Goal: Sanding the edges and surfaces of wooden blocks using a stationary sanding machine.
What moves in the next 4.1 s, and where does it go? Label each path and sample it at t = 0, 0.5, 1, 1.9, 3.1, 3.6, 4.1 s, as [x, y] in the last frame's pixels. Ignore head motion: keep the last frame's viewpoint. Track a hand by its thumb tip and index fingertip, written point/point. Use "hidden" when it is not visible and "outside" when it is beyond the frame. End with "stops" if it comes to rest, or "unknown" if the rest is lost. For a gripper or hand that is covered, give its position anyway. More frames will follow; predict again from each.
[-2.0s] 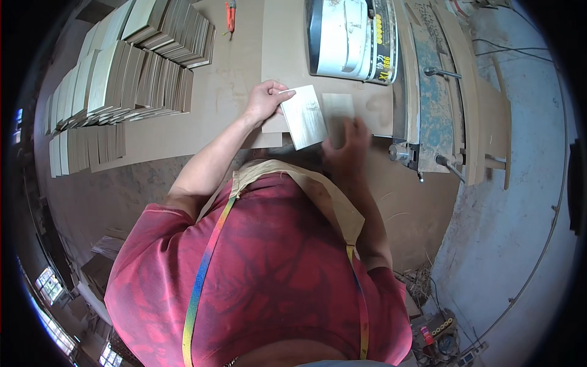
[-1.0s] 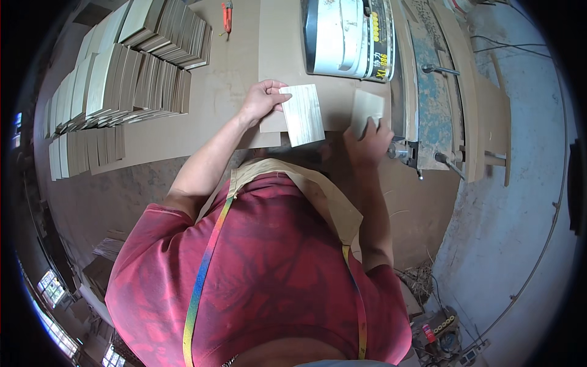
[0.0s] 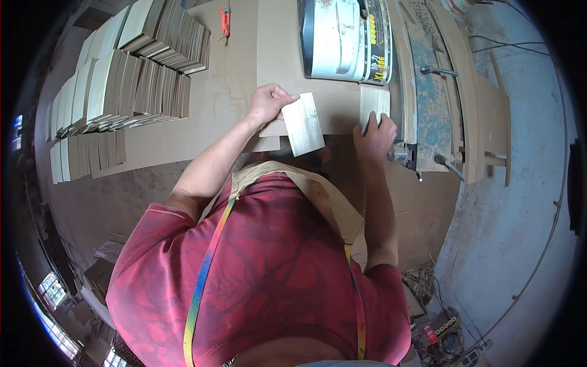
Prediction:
small bunch of pale wooden boards: [303, 125] [323, 119] [374, 110] [387, 114] [387, 99] hidden hidden
tall stack of wooden boards: hidden hidden hidden hidden hidden [114, 125] [131, 109]
pale wooden board: [374, 107] [376, 90] hidden hidden hidden hidden hidden
left hand: [295, 98]/[286, 101] [313, 97]/[309, 101] [311, 109]/[309, 113] [297, 125]/[297, 128] [283, 148]/[286, 138] [154, 163]/[164, 158] [140, 157]/[159, 146]
right hand: [360, 124]/[372, 111] [315, 138]/[329, 115] [359, 119]/[370, 109] [374, 122]/[382, 110] [375, 117]/[383, 105] [221, 131]/[217, 132] [170, 119]/[172, 104]

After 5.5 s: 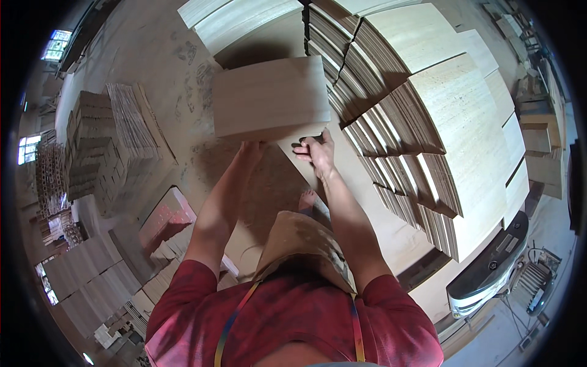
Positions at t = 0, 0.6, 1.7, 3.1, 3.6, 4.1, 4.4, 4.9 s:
tall stack of wooden boards: [271, 99] [281, 172] [345, 193] [369, 218] [425, 231] [435, 284] stops
short stack of wooden boards: hidden hidden hidden hidden hidden [436, 198] [447, 212] [411, 239]
left hand: [255, 124]/[261, 120] [259, 166]/[273, 162] [325, 188]/[334, 184] [349, 186]/[359, 184] [390, 179]/[397, 184] [432, 196]/[421, 193] [444, 212]/[440, 196] [419, 227]/[424, 212]
right hand: [308, 141]/[316, 125] [320, 189]/[329, 170] [359, 198]/[357, 186] [378, 199]/[358, 193] [422, 212]/[402, 198] [427, 220]/[430, 203] [437, 241]/[451, 218] [406, 258]/[416, 239]

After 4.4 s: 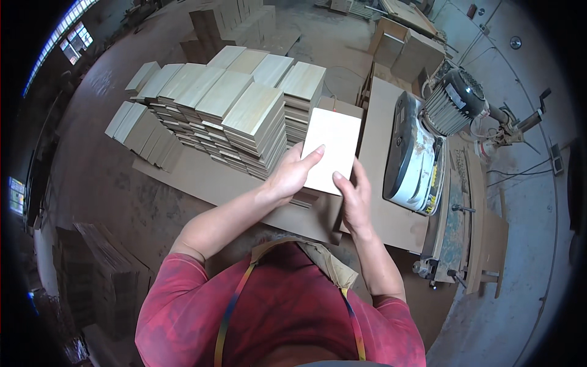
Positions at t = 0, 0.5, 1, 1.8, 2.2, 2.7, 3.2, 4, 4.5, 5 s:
short stack of wooden boards: [330, 151] [347, 209] [354, 215] [348, 206] [342, 215] [353, 216] [353, 217] [351, 220] stops
pale wooden board: hidden hidden [364, 212] [396, 231] [392, 224] [405, 212] hidden hidden hidden hidden
pale wooden board: hidden hidden hidden hidden hidden hidden hidden [390, 232] [397, 216] hidden
left hand: [320, 151]/[320, 149] [339, 192]/[340, 181] [353, 200]/[351, 188] [343, 195]/[343, 178] [336, 203]/[337, 185] [353, 201]/[351, 189] [349, 200]/[351, 190] [350, 198]/[349, 190] [348, 200]/[349, 191] [345, 186]/[346, 191]
right hand: [340, 176]/[343, 155] [357, 226]/[355, 206] [355, 227]/[373, 215] [378, 243]/[392, 235] [374, 236]/[385, 231] [364, 225]/[379, 216] [377, 243]/[391, 237] [373, 247]/[390, 238] [388, 218]/[399, 214] [345, 234]/[368, 218]

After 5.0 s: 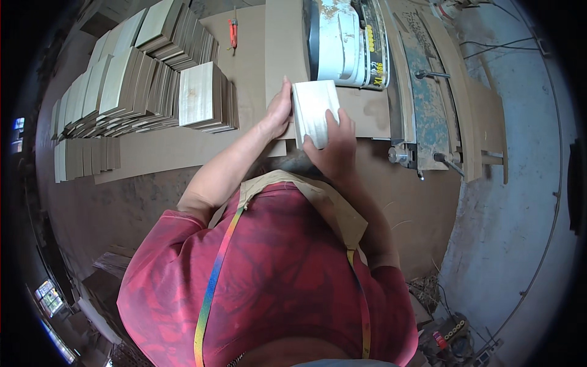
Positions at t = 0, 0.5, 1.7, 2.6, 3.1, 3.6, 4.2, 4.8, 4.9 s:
pale wooden board: [319, 110] [368, 119] hidden hidden hidden hidden hidden hidden hidden
pale wooden board: hidden hidden hidden hidden [355, 118] [373, 102] hidden hidden hidden
pale wooden board: hidden hidden hidden hidden hidden hidden [372, 116] [376, 93] hidden
left hand: [297, 86]/[304, 91] [294, 100]/[296, 93] [299, 97]/[299, 90] [302, 98]/[302, 92] [303, 99]/[301, 91] [308, 101]/[303, 92] [303, 108]/[304, 94] [308, 91]/[306, 83] [308, 89]/[308, 82]
right hand: [310, 134]/[329, 111] [355, 135]/[370, 125] [354, 114]/[369, 104] [359, 114]/[370, 106] [340, 138]/[359, 122] [357, 103]/[371, 97] [359, 131]/[373, 121] [308, 128]/[326, 108] [309, 129]/[327, 107]

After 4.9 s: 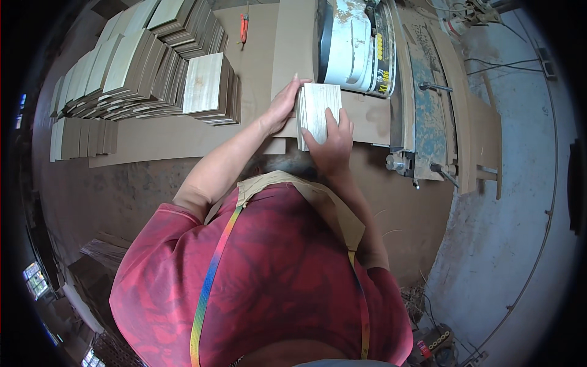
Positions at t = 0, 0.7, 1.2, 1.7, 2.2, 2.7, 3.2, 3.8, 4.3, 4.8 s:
pale wooden board: [323, 110] [372, 108] hidden hidden hidden hidden hidden hidden hidden hidden
pale wooden board: hidden hidden [364, 130] [372, 107] hidden hidden hidden hidden hidden hidden
pale wooden board: hidden hidden hidden hidden [370, 128] [375, 108] hidden hidden hidden hidden
pale wooden board: hidden hidden hidden hidden hidden hidden [368, 123] [375, 106] hidden hidden
pale wooden board: hidden hidden hidden hidden hidden hidden hidden hidden [373, 120] [376, 106]
left hand: [310, 91]/[310, 84] [306, 111]/[308, 92] [310, 106]/[308, 95] [307, 104]/[306, 92] [304, 108]/[305, 93] [310, 110]/[308, 94] [308, 110]/[309, 93] [311, 109]/[309, 92] [302, 111]/[304, 96] [309, 105]/[304, 96]
right hand: [308, 130]/[328, 110] [357, 109]/[369, 103] [346, 146]/[367, 134] [355, 105]/[368, 99] [352, 141]/[370, 130] [327, 119]/[341, 107] [351, 137]/[367, 127] [325, 123]/[344, 107] [359, 130]/[373, 120] [321, 137]/[340, 119]

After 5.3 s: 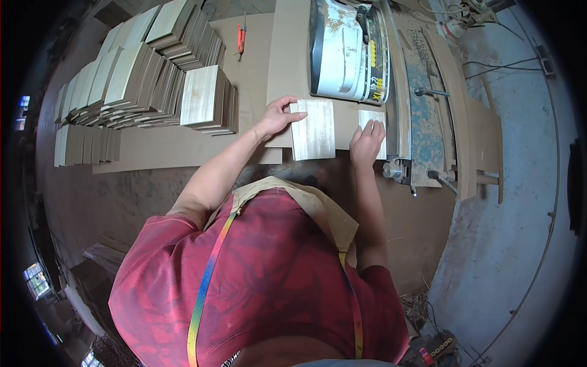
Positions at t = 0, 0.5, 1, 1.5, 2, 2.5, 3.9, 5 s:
pale wooden board: [371, 128] [377, 123] [373, 116] hidden hidden hidden hidden hidden
pale wooden board: hidden hidden hidden [355, 130] [371, 114] hidden hidden hidden
left hand: [302, 118]/[303, 104] [310, 110]/[309, 97] [309, 108]/[304, 101] [308, 108]/[302, 102] [305, 109]/[302, 102] [299, 116]/[301, 104] [302, 112]/[299, 106] [305, 110]/[301, 106]
right hand: [359, 130]/[369, 121] [365, 121]/[372, 112] [360, 118]/[369, 108] [339, 146]/[357, 134] [353, 111]/[365, 104] [350, 147]/[369, 137] [331, 118]/[349, 107] [305, 140]/[323, 124]

